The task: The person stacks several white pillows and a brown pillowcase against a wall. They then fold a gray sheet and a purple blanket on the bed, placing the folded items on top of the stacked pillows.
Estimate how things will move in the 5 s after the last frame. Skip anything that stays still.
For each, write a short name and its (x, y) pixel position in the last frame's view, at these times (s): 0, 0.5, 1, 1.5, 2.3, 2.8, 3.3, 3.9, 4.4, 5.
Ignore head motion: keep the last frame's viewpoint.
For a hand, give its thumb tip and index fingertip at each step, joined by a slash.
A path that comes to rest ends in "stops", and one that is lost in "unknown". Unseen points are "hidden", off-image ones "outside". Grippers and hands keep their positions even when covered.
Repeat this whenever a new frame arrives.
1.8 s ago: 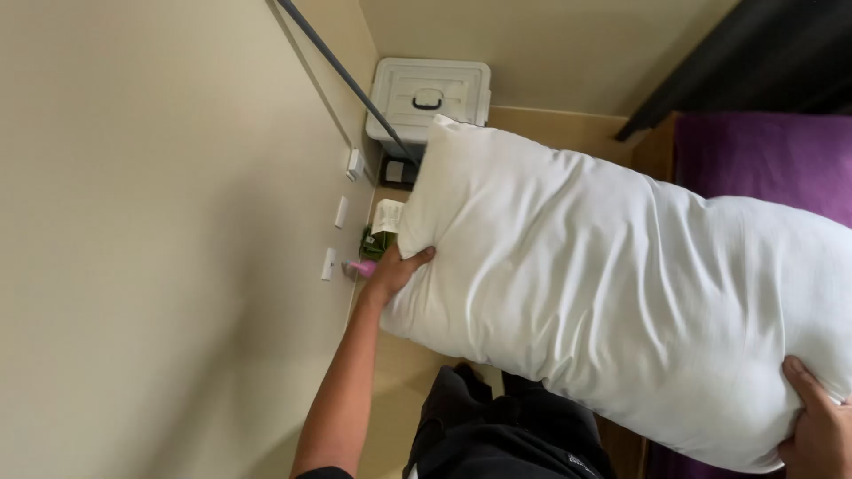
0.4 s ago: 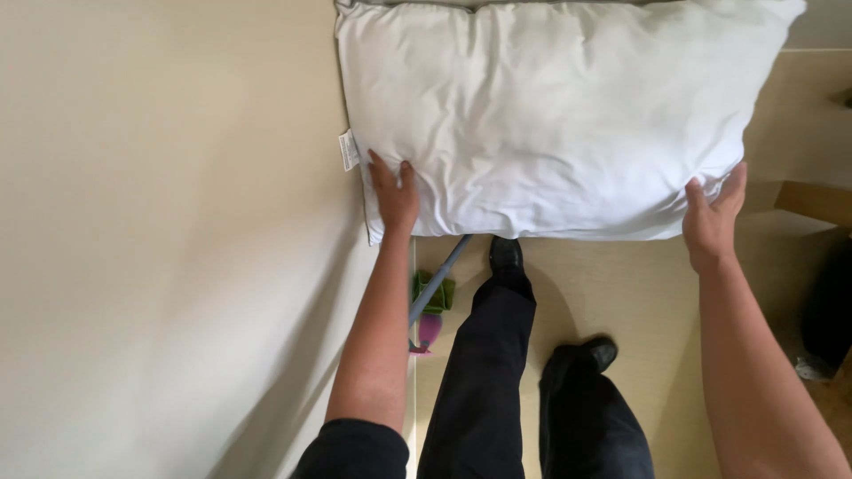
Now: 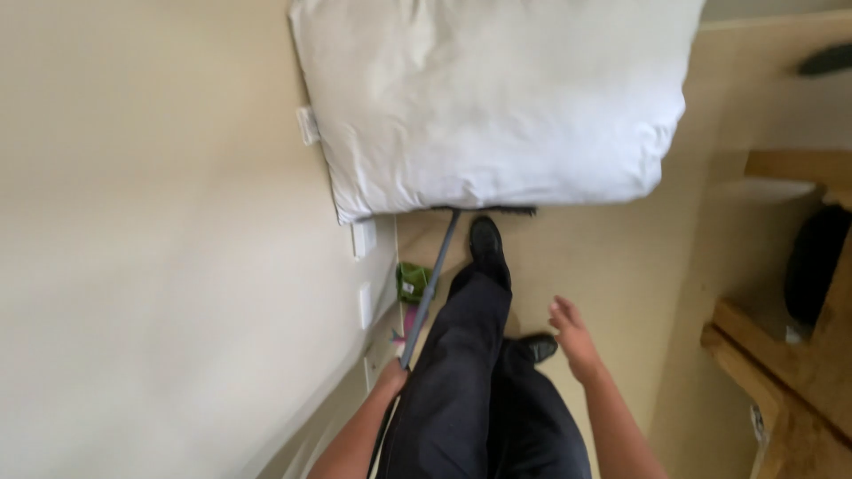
flat mop with gray handle: (426, 303) (368, 298) (365, 347) (364, 350) (355, 301) (375, 255) stops
left hand: (410, 365)/(405, 358) (377, 302)/(377, 307) (421, 396)/(397, 359) (386, 342)/(378, 328) (321, 336)/(314, 327) (508, 457)/(503, 420) outside outside outside outside
right hand: (554, 306)/(556, 297) (338, 417)/(299, 378) (320, 398)/(347, 410) (274, 476)/(293, 470) (247, 419)/(235, 372) (508, 475)/(532, 436) outside outside outside outside

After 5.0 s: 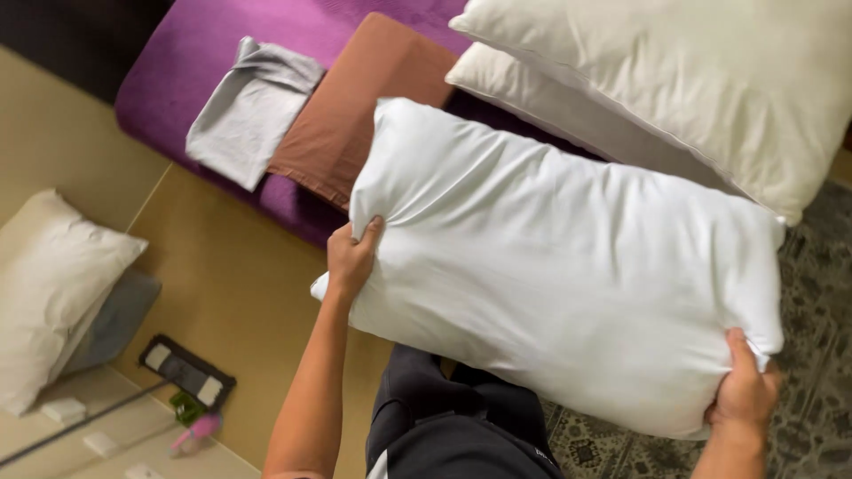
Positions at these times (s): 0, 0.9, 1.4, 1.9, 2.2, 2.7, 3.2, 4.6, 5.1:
white pillow: (559, 266) (108, 406) (95, 434) (84, 408) (37, 421) outside outside outside outside
left hand: (378, 217)/(379, 225) outside outside outside outside outside outside (44, 273)/(13, 219) (290, 334)/(315, 262)
right hand: (727, 330)/(729, 327) (228, 282)/(238, 278) (233, 295)/(249, 290) (204, 269)/(223, 268) (159, 290)/(179, 246) outside outside (63, 282)/(100, 242) (334, 430)/(394, 413)

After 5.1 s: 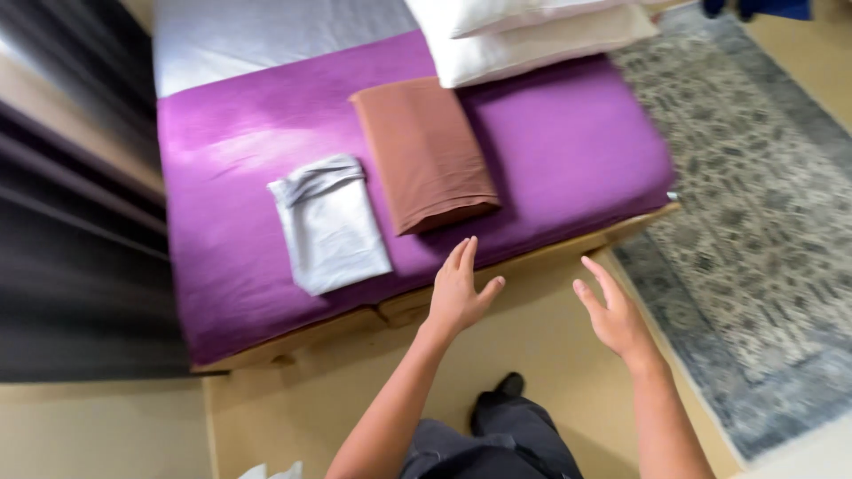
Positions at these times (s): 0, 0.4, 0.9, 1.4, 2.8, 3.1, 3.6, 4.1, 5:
cream-white pillow: (532, 11) (532, 11) (532, 11) outside (522, 116) (527, 122) (535, 111) (533, 101) (443, 136)
left hand: (500, 281)/(469, 238) (571, 192)/(544, 165) (577, 64)/(555, 54) outside/(436, 3) (509, 214)/(480, 215) (507, 228)/(475, 234) (504, 227)/(471, 235) (506, 225)/(472, 236) (348, 220)/(308, 225)
right hand: (577, 282)/(586, 257) (690, 182)/(687, 171) (669, 53)/(662, 56) outside (629, 3)/(614, 6) (632, 13)/(619, 15) (631, 20)/(616, 19) (630, 19)/(617, 21) (521, 55)/(522, 31)

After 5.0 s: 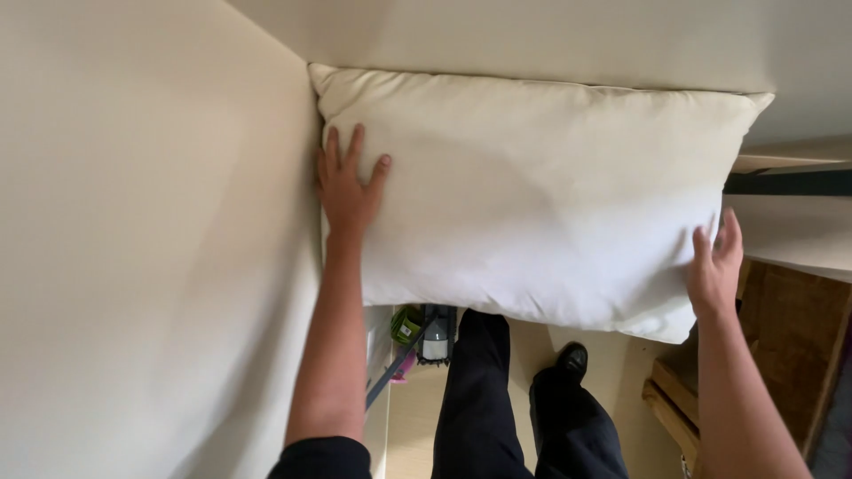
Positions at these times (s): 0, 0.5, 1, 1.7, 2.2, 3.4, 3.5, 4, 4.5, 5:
cream-white pillow: (532, 200) (301, 193) (94, 260) stops
cream-white pillow: outside outside outside outside outside outside outside outside (835, 312) (803, 399)
left hand: (388, 160)/(359, 127) (146, 191)/(102, 175) (354, 278)/(348, 239) (634, 321)/(657, 282) (727, 261)/(742, 232) (805, 152)/(781, 153) (816, 153)/(798, 154) (743, 202)/(739, 196) (509, 325)/(500, 302) (493, 384)/(484, 357)
right hand: (696, 228)/(732, 212) (337, 164)/(347, 127) (372, 312)/(389, 284) (711, 384)/(722, 378) (787, 348)/(775, 343) outside outside outside outside outside

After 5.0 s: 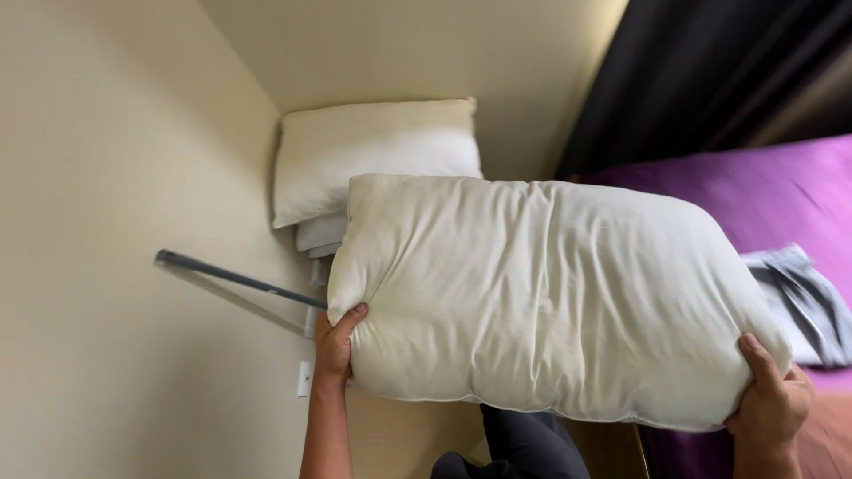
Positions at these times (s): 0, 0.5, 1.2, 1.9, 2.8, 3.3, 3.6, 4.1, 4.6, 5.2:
cream-white pillow: (552, 295) (587, 335) (706, 369) (650, 449) (311, 344) (284, 341) (290, 340) (322, 338) (299, 312) (295, 328)
left hand: (363, 306)/(369, 296) (380, 357)/(380, 343) (468, 426)/(427, 398) (400, 341)/(360, 298) (117, 342)/(103, 341) (197, 337)/(152, 333) (183, 350)/(133, 354) outside/(274, 460) (177, 437)/(193, 414) outside
right hand: (746, 344)/(742, 333) (835, 404)/(821, 390) outside outside (281, 249)/(286, 229) (363, 319)/(369, 288) (386, 276)/(410, 251) (387, 225)/(399, 244) (369, 222)/(370, 224) (352, 215)/(369, 194)

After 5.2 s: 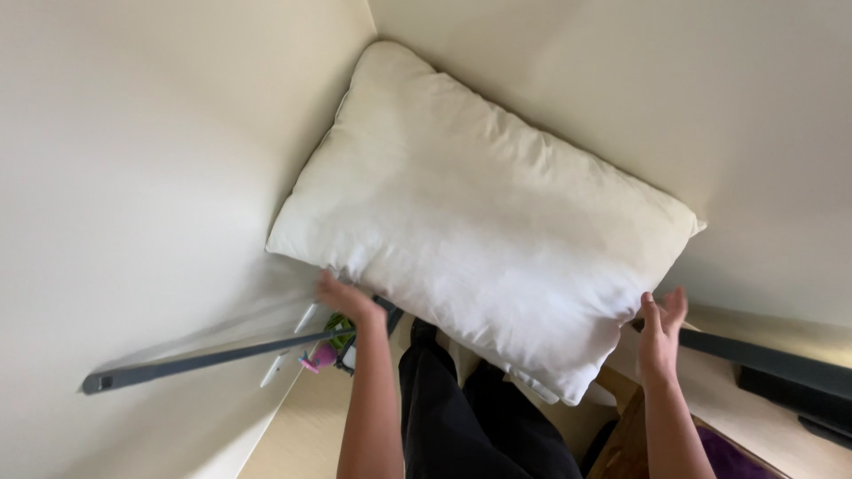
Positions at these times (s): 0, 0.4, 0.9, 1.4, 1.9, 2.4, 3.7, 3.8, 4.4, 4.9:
cream-white pillow: (479, 226) (479, 207) (471, 229) (552, 254) stops
pillow in brown pillowcase: hidden hidden hidden outside outside outside outside outside outside (492, 454)
left hand: (324, 274)/(322, 279) (441, 123)/(427, 85) (441, 128)/(427, 94) (597, 381)/(635, 338) outside outside outside outside outside outside
right hand: (647, 296)/(686, 289) (496, 198)/(528, 166) (518, 183)/(553, 157) (595, 444)/(641, 446) outside outside outside outside outside outside

